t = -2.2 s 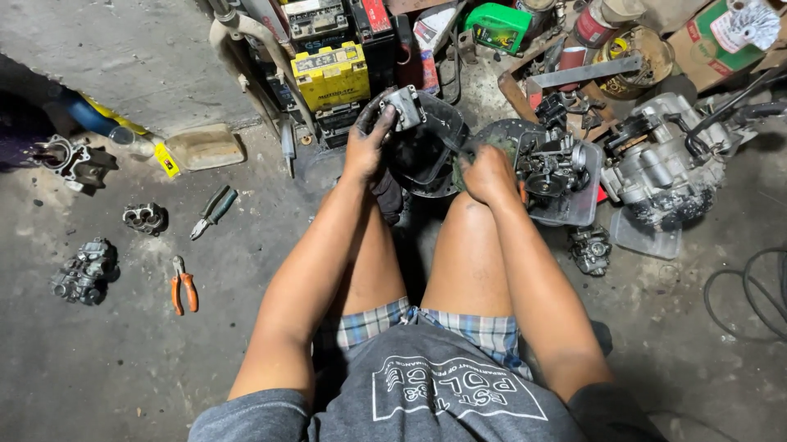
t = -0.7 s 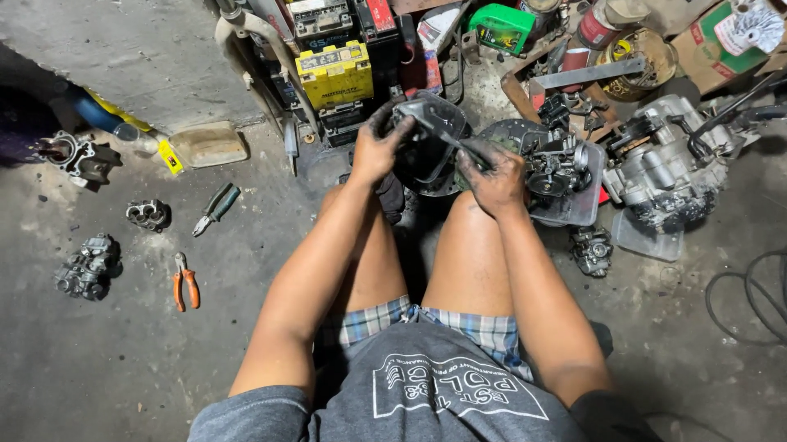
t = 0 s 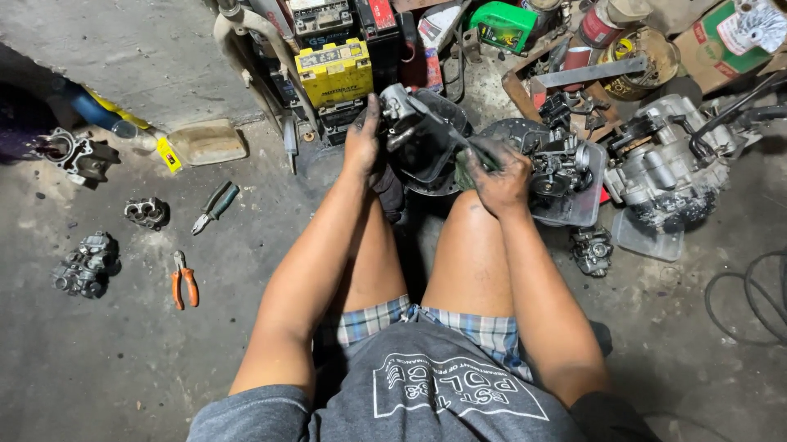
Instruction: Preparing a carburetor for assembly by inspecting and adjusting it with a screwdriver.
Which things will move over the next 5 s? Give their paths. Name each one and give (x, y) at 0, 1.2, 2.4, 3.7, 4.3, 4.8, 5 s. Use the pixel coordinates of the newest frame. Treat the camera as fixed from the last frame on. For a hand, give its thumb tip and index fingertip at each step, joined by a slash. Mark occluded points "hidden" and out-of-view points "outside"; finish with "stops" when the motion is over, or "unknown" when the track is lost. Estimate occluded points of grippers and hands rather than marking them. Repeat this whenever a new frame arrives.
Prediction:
metal carburetor float bowl: (396, 106) (395, 104) (388, 109) (398, 112) (390, 109) (392, 126) (401, 122)
left hand: (379, 95)/(381, 108) (381, 101)/(377, 105) (362, 95)/(381, 107) (403, 78)/(401, 114) (369, 95)/(386, 119) (366, 96)/(387, 108) (392, 110)/(392, 110)
right hand: (470, 148)/(471, 143) (464, 153)/(465, 149) (457, 156)/(456, 149) (456, 156)/(454, 146) (458, 157)/(456, 148) (466, 160)/(472, 158) (471, 159)/(477, 154)

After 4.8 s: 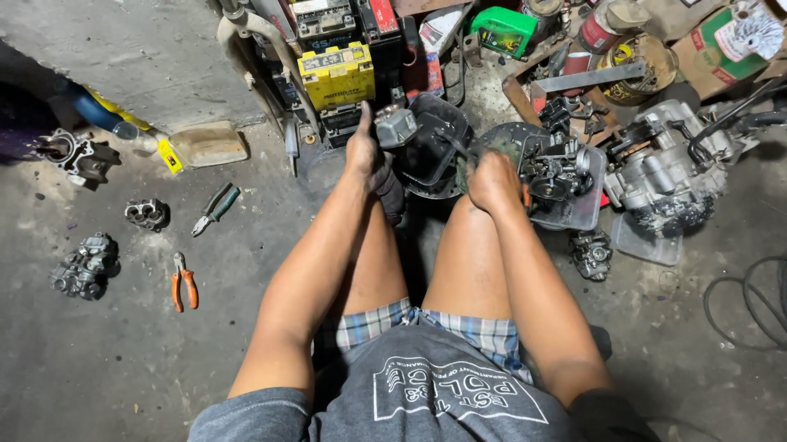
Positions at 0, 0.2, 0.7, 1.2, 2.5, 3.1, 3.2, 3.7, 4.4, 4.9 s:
metal carburetor float bowl: (395, 126) (404, 122) (400, 117) (399, 111) (390, 105) (386, 107) (388, 107) (390, 109) (396, 113) (387, 108)
dirty toothbrush: (457, 144) (458, 142) (455, 136) (456, 136) (463, 131) (446, 140) (450, 136) (453, 139) (468, 129) (456, 134)
left hand: (369, 97)/(390, 109) (395, 110)/(395, 110) (389, 104)/(387, 98) (385, 101)/(387, 89) (366, 99)/(384, 99) (357, 98)/(385, 98) (360, 99)/(388, 101) (363, 101)/(378, 105) (380, 99)/(382, 102) (366, 94)/(382, 108)

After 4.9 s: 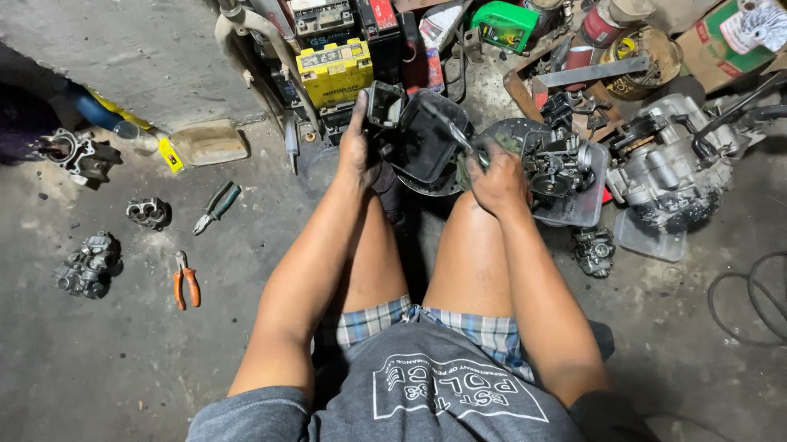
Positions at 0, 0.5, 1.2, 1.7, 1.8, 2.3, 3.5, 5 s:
metal carburetor float bowl: (385, 106) (401, 117) (406, 120) (409, 112) (411, 115) (403, 106) (427, 88) (428, 108)
dirty toothbrush: (455, 131) (447, 144) (445, 145) (447, 151) (450, 147) (444, 146) (472, 136) (456, 147)
left hand: (363, 92)/(380, 106) (394, 98)/(385, 113) (400, 102)/(390, 121) (400, 109)/(396, 106) (401, 109)/(396, 107) (399, 108)/(390, 97) (404, 79)/(425, 80) (416, 90)/(409, 101)
right hand: (472, 156)/(474, 150) (459, 154)/(458, 148) (457, 159)/(458, 153) (456, 161)/(461, 160) (457, 158)/(461, 155) (454, 162)/(458, 156) (478, 156)/(480, 140) (463, 163)/(461, 146)

